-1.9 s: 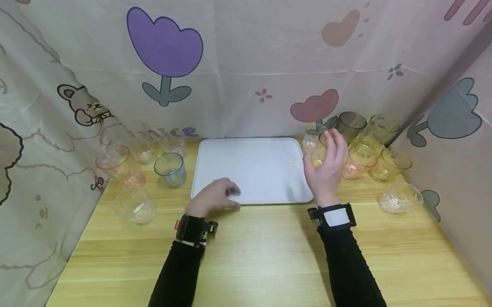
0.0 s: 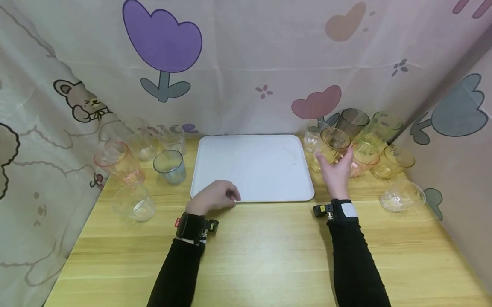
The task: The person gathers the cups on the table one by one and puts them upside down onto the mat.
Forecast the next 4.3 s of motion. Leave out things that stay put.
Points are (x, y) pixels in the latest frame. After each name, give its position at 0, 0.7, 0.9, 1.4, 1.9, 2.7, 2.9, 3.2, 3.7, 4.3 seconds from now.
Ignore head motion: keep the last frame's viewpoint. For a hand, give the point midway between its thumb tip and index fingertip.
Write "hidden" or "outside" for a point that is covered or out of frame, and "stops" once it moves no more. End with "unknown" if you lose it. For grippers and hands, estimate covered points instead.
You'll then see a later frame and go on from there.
tall amber glass: (330, 148) (330, 148) (332, 146) (315, 142) (275, 152) (250, 165) (250, 164) (250, 158) (231, 142) (210, 133)
left hand: (239, 205) (239, 205) (239, 206) (246, 189) (244, 170) (247, 174) (248, 172) (244, 165) (226, 144) (209, 123)
right hand: (342, 147) (341, 147) (342, 145) (326, 143) (289, 152) (267, 163) (267, 161) (267, 162) (294, 156) (311, 173)

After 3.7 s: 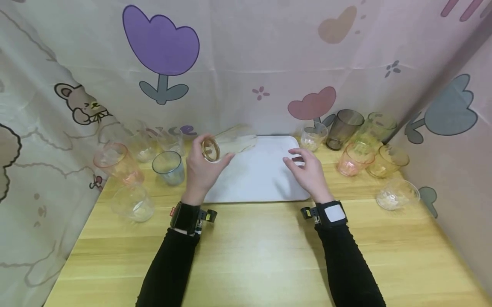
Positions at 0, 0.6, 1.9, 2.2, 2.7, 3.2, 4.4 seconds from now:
tall amber glass: (228, 142) (207, 134) stops
left hand: (223, 144) (206, 125) (206, 125) (207, 125) (207, 124) (227, 132) (262, 204)
right hand: (291, 156) (308, 173) (313, 179) (313, 179) (313, 181) (313, 180) (314, 154)

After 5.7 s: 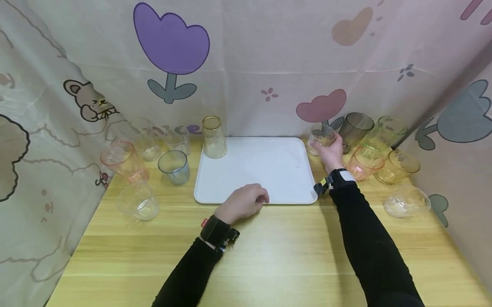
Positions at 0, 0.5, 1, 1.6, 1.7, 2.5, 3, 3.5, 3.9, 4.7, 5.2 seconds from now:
small clear tumbler: (321, 141) (321, 140) (318, 138) (285, 153) (279, 156) (264, 166) (253, 157) (227, 153) (219, 156) (214, 160) (212, 160)
left hand: (268, 206) (268, 207) (268, 207) (269, 193) (267, 183) (263, 172) (252, 162) (230, 152) (222, 150) (215, 154) (213, 155)
right hand: (329, 137) (328, 138) (329, 136) (297, 150) (294, 153) (275, 163) (289, 155) (313, 161) (317, 174) (320, 179) (320, 179)

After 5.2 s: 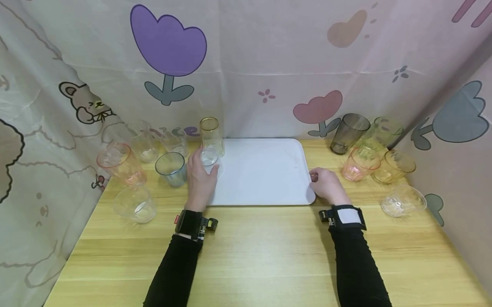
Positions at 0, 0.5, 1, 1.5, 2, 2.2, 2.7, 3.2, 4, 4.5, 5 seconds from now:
short pink glass: (361, 164) (361, 164) (361, 164) (361, 164) (361, 164) (361, 164) (362, 162) (361, 162) (359, 162) (343, 154) (317, 152)
left hand: (211, 156) (210, 157) (211, 152) (240, 157) (278, 191) (278, 199) (273, 206) (273, 207) (272, 206) (271, 203) (269, 182)
right hand: (318, 180) (318, 180) (316, 167) (339, 147) (367, 148) (374, 152) (377, 156) (373, 162) (370, 159) (357, 151) (330, 147)

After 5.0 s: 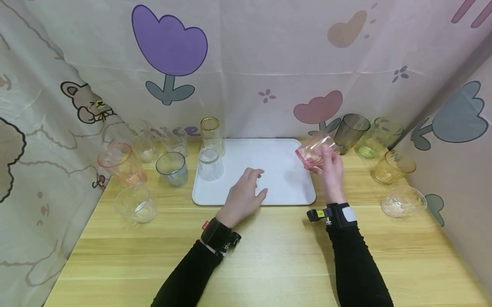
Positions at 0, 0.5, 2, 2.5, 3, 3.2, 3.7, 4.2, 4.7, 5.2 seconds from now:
short pink glass: (317, 151) (286, 157) (257, 160) (235, 155) (225, 161) (223, 168) (220, 181) (213, 184) (209, 185) (208, 185)
left hand: (269, 182) (267, 171) (260, 165) (237, 156) (229, 157) (229, 162) (225, 174) (217, 178) (212, 178) (212, 179)
right hand: (330, 147) (299, 150) (289, 154) (313, 156) (316, 170) (316, 174) stops

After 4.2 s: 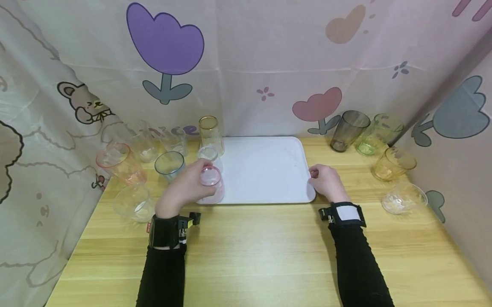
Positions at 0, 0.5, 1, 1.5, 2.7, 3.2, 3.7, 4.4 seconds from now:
left hand: (216, 178) (211, 177) (210, 179) (209, 176) (252, 181) (260, 202) (259, 207) (259, 206)
right hand: (316, 176) (316, 176) (316, 176) (316, 176) (355, 144) (418, 157) (444, 181) (428, 199)

